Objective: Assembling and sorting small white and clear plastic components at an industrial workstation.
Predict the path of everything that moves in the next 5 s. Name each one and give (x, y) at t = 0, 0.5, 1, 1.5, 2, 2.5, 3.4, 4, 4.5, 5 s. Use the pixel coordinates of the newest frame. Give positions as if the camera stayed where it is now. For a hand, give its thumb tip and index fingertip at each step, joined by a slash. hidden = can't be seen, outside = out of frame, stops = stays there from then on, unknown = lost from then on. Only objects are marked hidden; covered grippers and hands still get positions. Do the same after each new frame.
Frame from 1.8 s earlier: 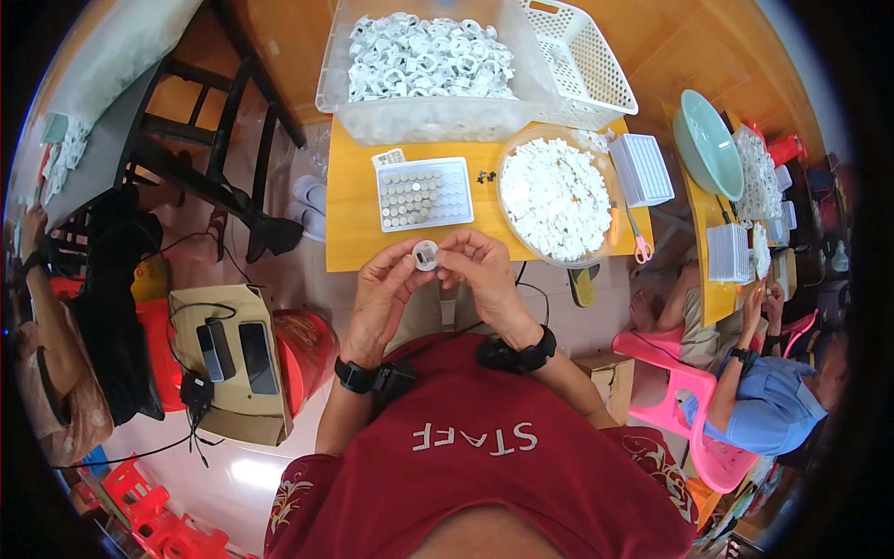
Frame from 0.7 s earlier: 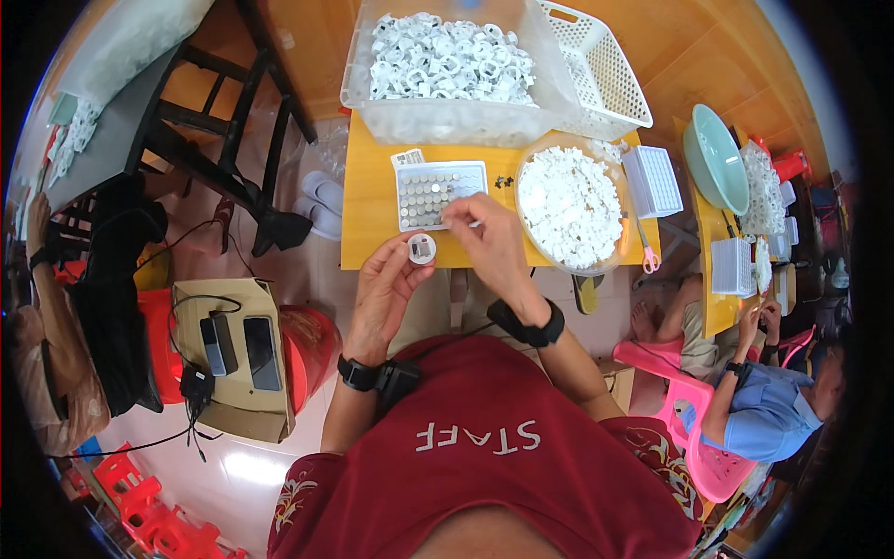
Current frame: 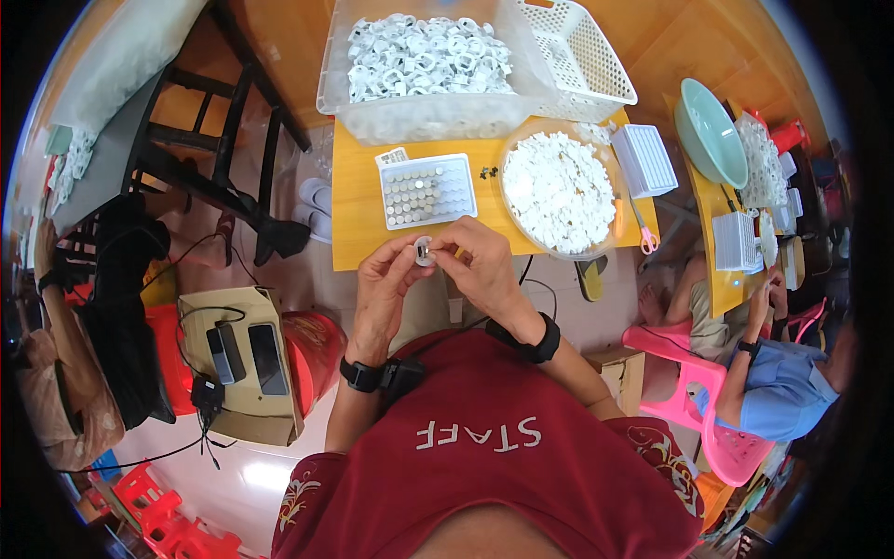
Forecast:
round white plastic LED housing: (425, 252) (430, 256) (412, 250) (407, 247) (418, 245) (425, 247) (434, 253) (417, 250) (453, 246) (453, 247)
silver button cell battery: (426, 250) (429, 254) (412, 250) (407, 249) hidden hidden hidden hidden hidden hidden
silver button cell battery: hidden hidden hidden (422, 204) (423, 244) hidden hidden hidden hidden hidden
left hand: (408, 248)/(422, 234) (416, 250)/(428, 235) (396, 249)/(408, 234) (388, 245)/(403, 231) (401, 243)/(414, 229) (407, 244)/(417, 229) (422, 249)/(433, 236) (397, 245)/(413, 232) (437, 244)/(443, 231) (441, 248)/(440, 236)
right hand: (439, 253)/(437, 245) (438, 249)/(443, 240) (446, 172)/(443, 166) (435, 201)/(432, 198) (438, 246)/(436, 239) (441, 248)/(435, 241) (442, 253)/(448, 247) (451, 240)/(453, 237) (459, 251)/(463, 244) (461, 257)/(464, 246)

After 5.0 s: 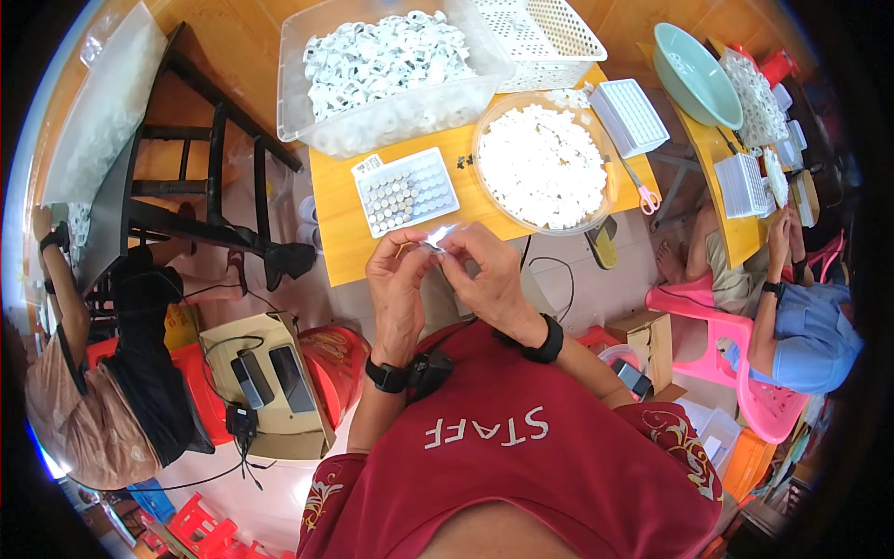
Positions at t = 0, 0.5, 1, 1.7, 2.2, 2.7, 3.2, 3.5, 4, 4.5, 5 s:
small white plastic cover: hidden hidden hidden hidden (505, 163) (513, 177) (455, 230) (438, 246) (441, 243) (437, 235) (432, 236)
left hand: (425, 248)/(421, 236) (419, 248)/(416, 243) (426, 248)/(440, 228) (415, 246)/(435, 236) (420, 245)/(440, 236) (419, 245)/(439, 237) (414, 232)/(435, 222) (416, 237)/(432, 223) (429, 237)/(437, 221) (432, 233)/(432, 222) (435, 239)/(433, 228)
right hand: (446, 253)/(446, 242) (442, 259)/(442, 252) (458, 252)/(459, 247) (505, 177)/(501, 169) (505, 172)/(503, 167) (517, 175)/(508, 168) (464, 233)/(454, 223) (453, 245)/(438, 235) (453, 239)/(443, 227) (449, 236)/(448, 224) (444, 237)/(445, 231)

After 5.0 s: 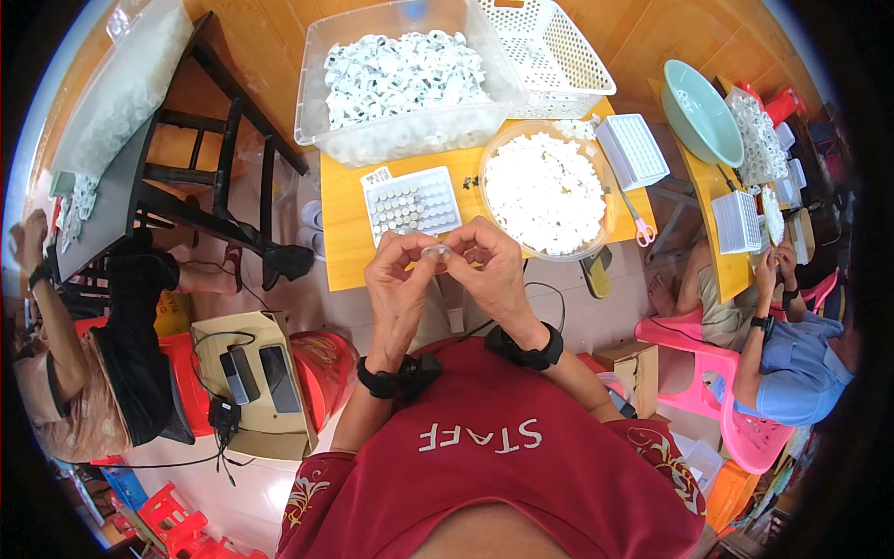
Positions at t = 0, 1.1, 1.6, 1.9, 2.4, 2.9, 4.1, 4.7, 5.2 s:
round white plastic LED housing: hidden hidden hidden hidden hidden (457, 85) (432, 130) (423, 269) (392, 264)
left hand: (437, 254)/(436, 244) (441, 262)/(438, 236) (438, 265)/(439, 240) (443, 261)/(444, 235) (384, 264)/(380, 247) (379, 267)/(380, 255) (398, 255)/(403, 243) (406, 270)/(416, 249) (373, 265)/(384, 248)
right hand: (446, 253)/(447, 248) (451, 246)/(449, 235) (448, 250)/(450, 248) (456, 247)/(456, 241) (543, 100)/(540, 83) (454, 91)/(452, 80) (443, 126)/(436, 118) (435, 263)/(435, 255) (430, 207)/(431, 203)

